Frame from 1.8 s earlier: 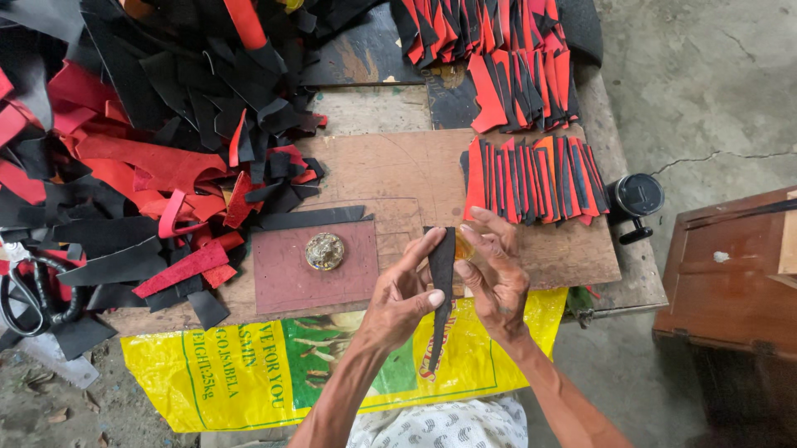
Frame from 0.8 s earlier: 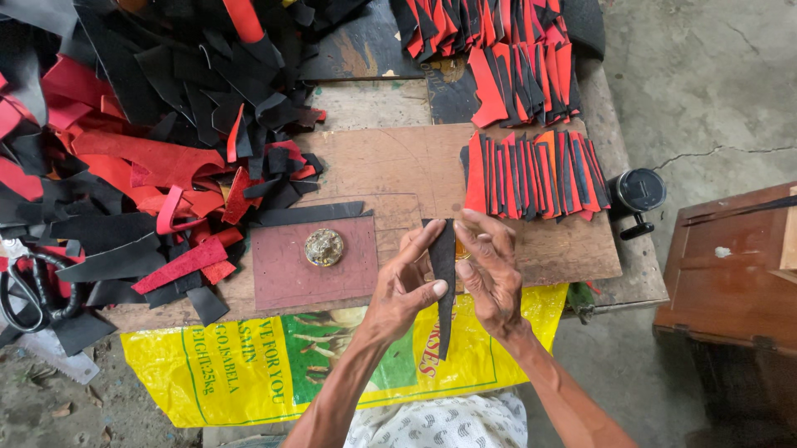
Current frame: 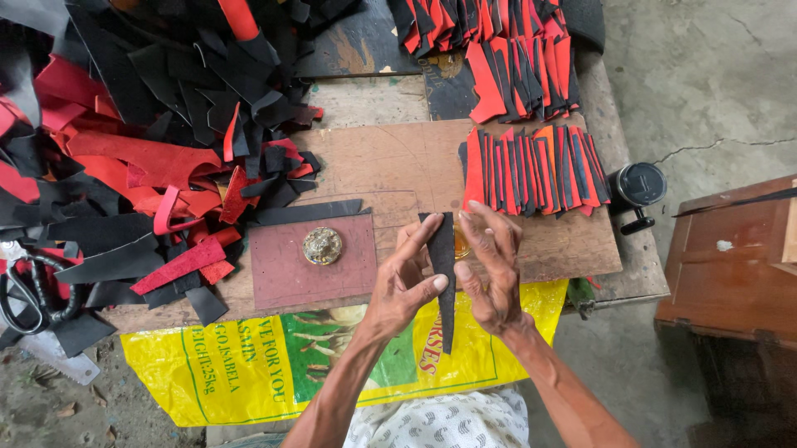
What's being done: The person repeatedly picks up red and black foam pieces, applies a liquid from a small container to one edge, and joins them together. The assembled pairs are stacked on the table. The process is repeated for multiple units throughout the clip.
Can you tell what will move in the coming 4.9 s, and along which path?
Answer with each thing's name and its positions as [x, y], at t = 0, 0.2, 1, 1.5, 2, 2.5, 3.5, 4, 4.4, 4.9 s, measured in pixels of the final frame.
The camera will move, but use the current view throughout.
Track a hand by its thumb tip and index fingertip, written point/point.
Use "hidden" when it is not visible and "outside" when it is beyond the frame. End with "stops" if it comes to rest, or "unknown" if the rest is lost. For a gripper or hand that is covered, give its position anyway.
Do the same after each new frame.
tapered black foam piece: [442, 264] [442, 261] [435, 254] [406, 250] [405, 249] [406, 243] [420, 233] [414, 227] [406, 219] [403, 214]
left hand: [449, 284]/[439, 217] [448, 282]/[437, 217] [441, 270]/[424, 209] [410, 262]/[396, 220] [409, 262]/[398, 228] [415, 266]/[402, 223] [433, 272]/[413, 211] [430, 272]/[405, 207] [431, 265]/[397, 197] [431, 262]/[395, 194]
right hand: [461, 266]/[462, 218] [465, 264]/[460, 224] [456, 289]/[452, 256] [485, 277]/[455, 244] [489, 261]/[467, 255] [477, 267]/[457, 253] [453, 280]/[438, 256] [466, 287]/[453, 255] [463, 291]/[438, 273] [463, 291]/[440, 271]

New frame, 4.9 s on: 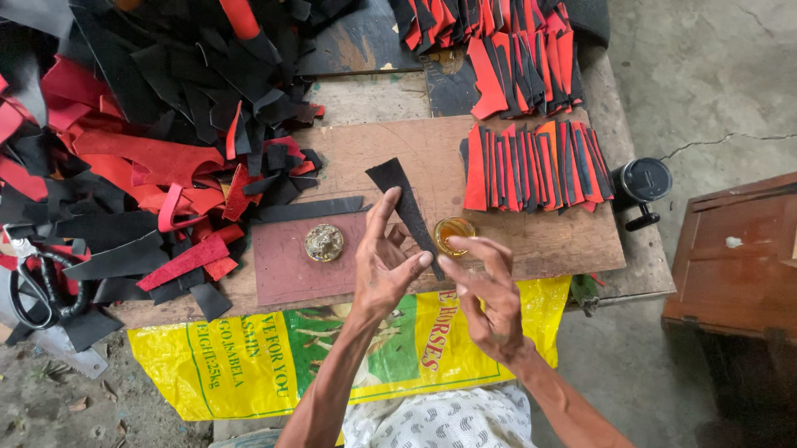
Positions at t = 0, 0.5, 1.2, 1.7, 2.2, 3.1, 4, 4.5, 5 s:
tapered black foam piece: [406, 208] [404, 193] [472, 167] [477, 160] [473, 155] stops
red foam piece with wide end: [487, 81] [487, 81] [487, 81] [487, 81] [487, 81] [493, 74] [421, 169] [452, 260] [449, 268]
left hand: [434, 256]/[398, 188] [433, 237]/[390, 178] [466, 189]/[467, 158] [469, 189]/[473, 153] [471, 190]/[474, 155] [499, 127]/[484, 113] [393, 148]/[393, 126] [447, 273]/[439, 219] [447, 278]/[443, 219]
right hand: [467, 286]/[444, 265] [477, 282]/[451, 261] [510, 199]/[528, 152] [512, 195]/[509, 154] [489, 260]/[468, 249] [492, 259]/[470, 240] [514, 271]/[489, 263] [475, 245]/[475, 206] [479, 251]/[474, 215]

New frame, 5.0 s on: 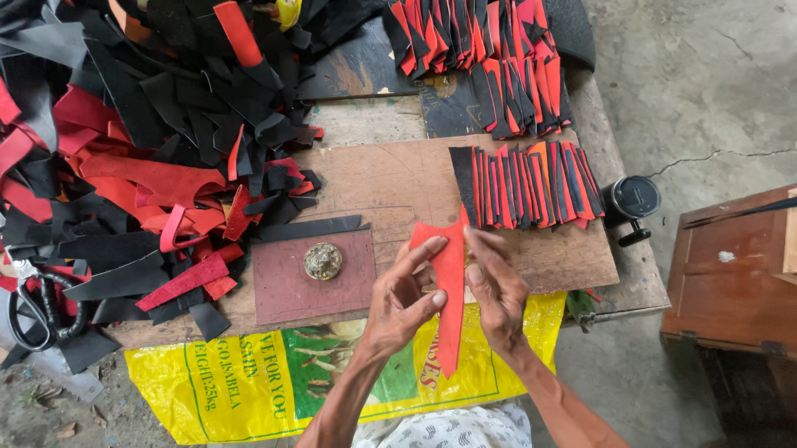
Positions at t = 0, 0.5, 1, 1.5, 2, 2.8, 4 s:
red foam piece with wide end: [447, 286] [444, 276] [448, 279] [448, 276] [439, 262] [443, 263] [424, 229]
left hand: [446, 296]/[441, 240] [442, 287]/[436, 233] [452, 298]/[440, 235] [451, 294]/[438, 232] [444, 279]/[423, 220] [447, 282]/[427, 221] [442, 273]/[422, 222]
right hand: [476, 270]/[470, 235] [469, 281]/[463, 253] [474, 270]/[470, 239] [471, 270]/[467, 239] [464, 291]/[460, 266] [462, 285]/[463, 253] [461, 292]/[454, 255]

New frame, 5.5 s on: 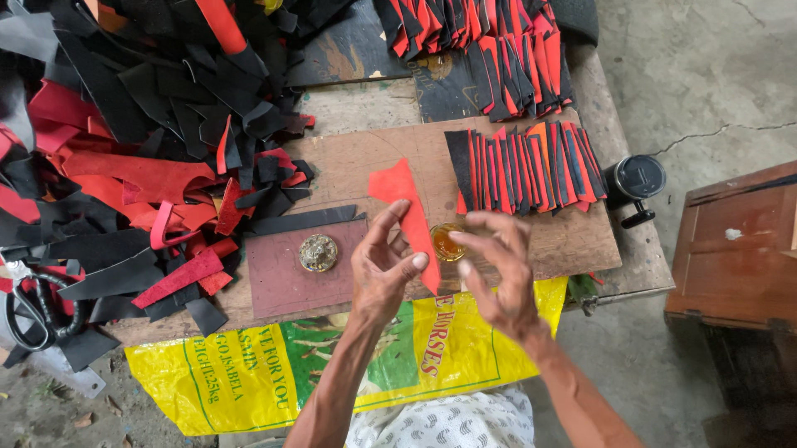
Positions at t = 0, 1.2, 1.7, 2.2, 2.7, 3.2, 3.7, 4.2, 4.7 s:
red foam piece with wide end: [410, 217] [420, 224] [408, 219] [421, 225] [421, 225] [416, 242] [436, 260] [432, 256] [408, 253]
left hand: [423, 259]/[404, 204] [429, 264]/[418, 211] [419, 256]/[403, 207] [426, 266]/[416, 214] [430, 264]/[417, 212] [415, 255]/[412, 228] [435, 275]/[435, 224] [431, 267]/[427, 217] [408, 263]/[404, 218]
right hand: [466, 268]/[456, 241] [463, 271]/[440, 242] [471, 286]/[447, 295] [469, 265]/[445, 236] [469, 265]/[441, 232] [485, 272]/[461, 258] [481, 257]/[455, 213] [474, 271]/[445, 244] [481, 269]/[461, 252]

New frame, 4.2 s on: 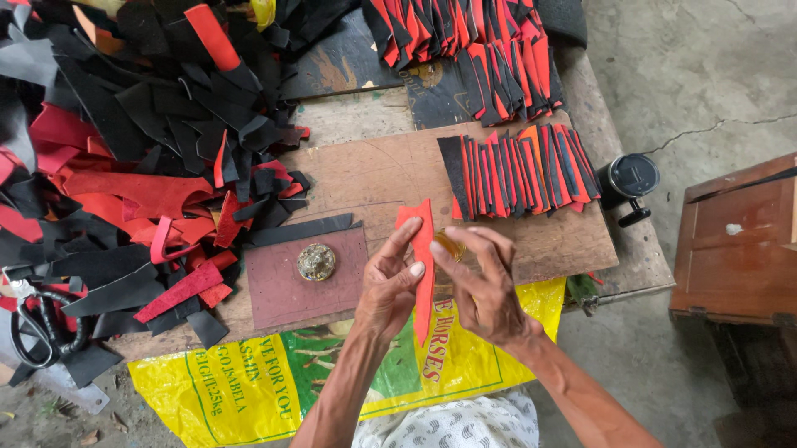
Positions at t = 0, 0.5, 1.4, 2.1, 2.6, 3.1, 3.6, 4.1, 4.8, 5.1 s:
red foam piece with wide end: [422, 259] [400, 257] [446, 175] stops
narrow black foam strip: [471, 85] [471, 85] [471, 85] [471, 85] [471, 85] [468, 77] [465, 76] [378, 99] [373, 210] [368, 237]
left hand: [422, 270]/[417, 221] [400, 267]/[396, 223] [446, 180]/[442, 146] [449, 183]/[446, 150] [470, 122]/[470, 106] [477, 121]/[478, 101] [463, 100]/[465, 93] [365, 118]/[367, 109] [369, 243]/[365, 226] [375, 269]/[373, 239]
right hand: [464, 272]/[434, 247] [472, 271]/[452, 255] [486, 208]/[496, 161] [478, 207]/[476, 154] [490, 188]/[484, 160] [508, 127]/[512, 68] [511, 112]/[507, 66] [486, 253]/[455, 241] [475, 274]/[453, 266] [473, 275]/[450, 267]

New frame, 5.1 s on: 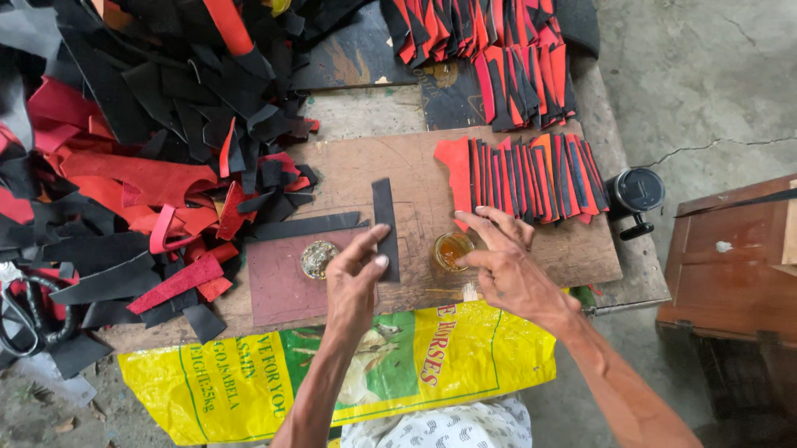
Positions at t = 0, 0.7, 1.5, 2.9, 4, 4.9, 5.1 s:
narrow black foam strip: [386, 230] [416, 279] [442, 292] [424, 247] [414, 240] [438, 272] [427, 253]
left hand: [386, 263]/[384, 232] [416, 293]/[411, 247] [442, 308]/[437, 249] [437, 289]/[419, 226] [428, 278]/[407, 219] [436, 283]/[433, 236] [428, 267]/[416, 222]
right hand: [485, 273]/[461, 264] [488, 272]/[464, 268] [463, 272]/[453, 244] [454, 301]/[444, 255] [468, 311]/[454, 293] [462, 279]/[450, 237] [458, 309]/[442, 270]

